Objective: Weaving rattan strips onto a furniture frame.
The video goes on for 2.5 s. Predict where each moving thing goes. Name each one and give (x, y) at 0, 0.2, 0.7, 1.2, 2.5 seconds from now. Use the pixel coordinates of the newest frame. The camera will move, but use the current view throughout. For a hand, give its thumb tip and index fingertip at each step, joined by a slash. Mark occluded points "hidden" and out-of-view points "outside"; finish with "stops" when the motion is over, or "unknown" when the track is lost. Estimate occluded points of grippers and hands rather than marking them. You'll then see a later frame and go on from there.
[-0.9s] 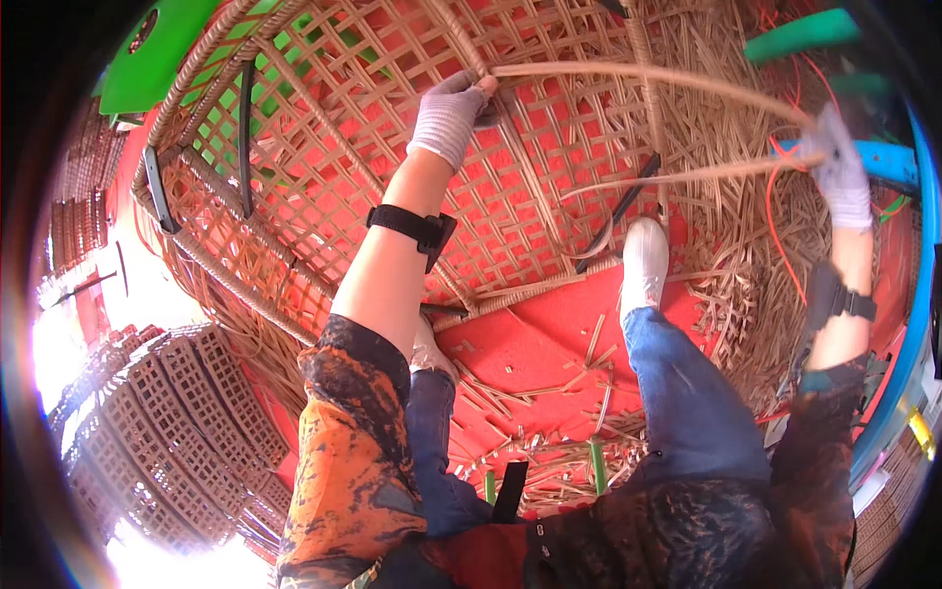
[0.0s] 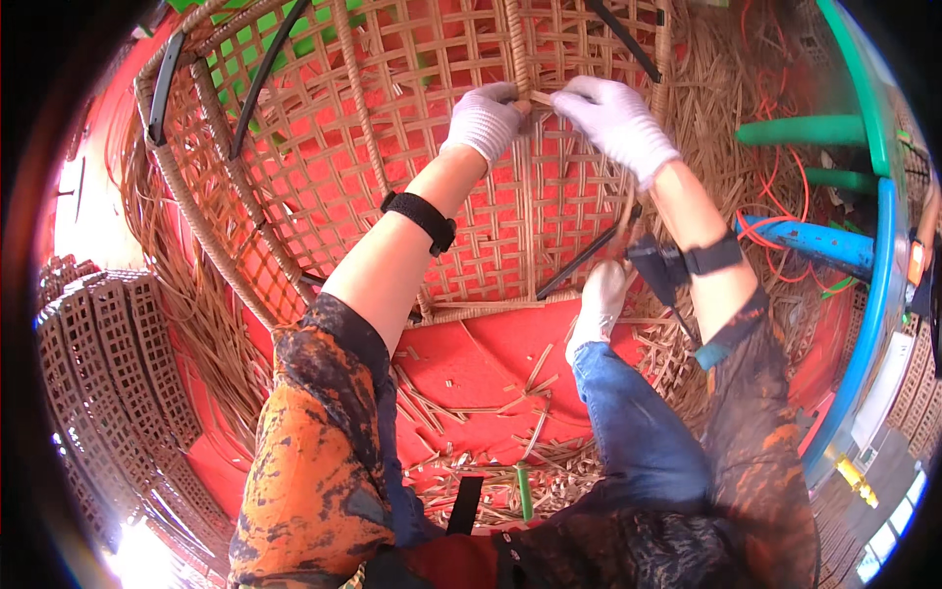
long tan rattan strip: (630, 209) (515, 149) (517, 212) (526, 259) (618, 216)
left hand: (530, 98)/(529, 98) (533, 102)/(532, 103) (515, 107)/(528, 119) (535, 117)/(525, 113) (534, 113)/(533, 113)
right hand: (551, 98)/(559, 109) (470, 221)/(479, 209) (525, 98)/(508, 100) (540, 481)/(552, 454) (729, 372)/(727, 376)

